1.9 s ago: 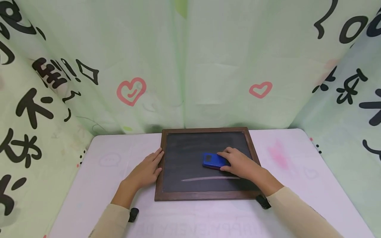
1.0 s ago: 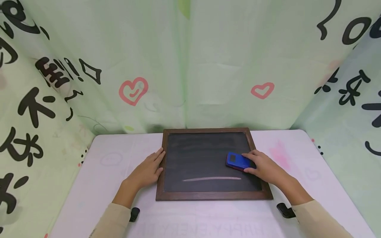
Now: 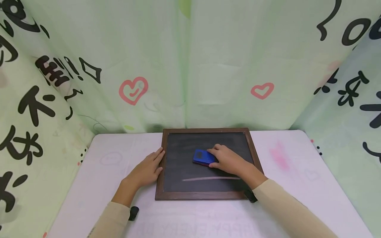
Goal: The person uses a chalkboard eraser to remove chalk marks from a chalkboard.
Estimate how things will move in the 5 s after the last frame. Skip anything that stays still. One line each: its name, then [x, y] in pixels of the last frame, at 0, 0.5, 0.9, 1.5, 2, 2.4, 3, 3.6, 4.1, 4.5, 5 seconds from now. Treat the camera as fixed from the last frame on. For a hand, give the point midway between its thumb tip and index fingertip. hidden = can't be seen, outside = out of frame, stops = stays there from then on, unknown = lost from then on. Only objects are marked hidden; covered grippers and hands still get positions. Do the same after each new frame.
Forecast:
blue chalkboard eraser: [205, 157] [186, 156] [177, 156] [176, 159] [180, 163] [190, 164] [211, 164] [232, 164] [239, 164] [238, 168] [236, 173]
right hand: [212, 157] [193, 155] [186, 155] [184, 158] [189, 162] [199, 162] [219, 162] [240, 163] [246, 164] [244, 167] [242, 173]

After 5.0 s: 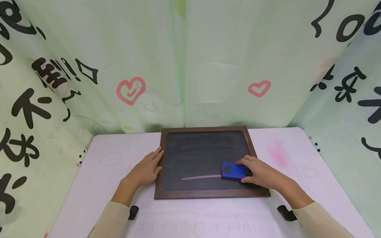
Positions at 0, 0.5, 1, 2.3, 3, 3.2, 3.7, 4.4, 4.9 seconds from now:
blue chalkboard eraser: [235, 172] [226, 174] [207, 174] [176, 181] [205, 172] [218, 169] [238, 166] [216, 167] [188, 164]
right hand: [241, 171] [233, 173] [215, 173] [186, 179] [214, 170] [225, 168] [245, 166] [223, 165] [196, 163]

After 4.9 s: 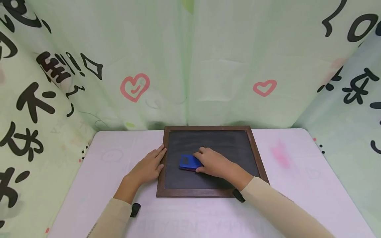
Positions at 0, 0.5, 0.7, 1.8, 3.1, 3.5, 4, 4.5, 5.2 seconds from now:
blue chalkboard eraser: [191, 163] [177, 160] [176, 160] [178, 181] [228, 161] [240, 158] [240, 159] [255, 143] hidden
right hand: [199, 162] [186, 160] [185, 161] [188, 178] [235, 160] [247, 158] [249, 158] [262, 145] unknown

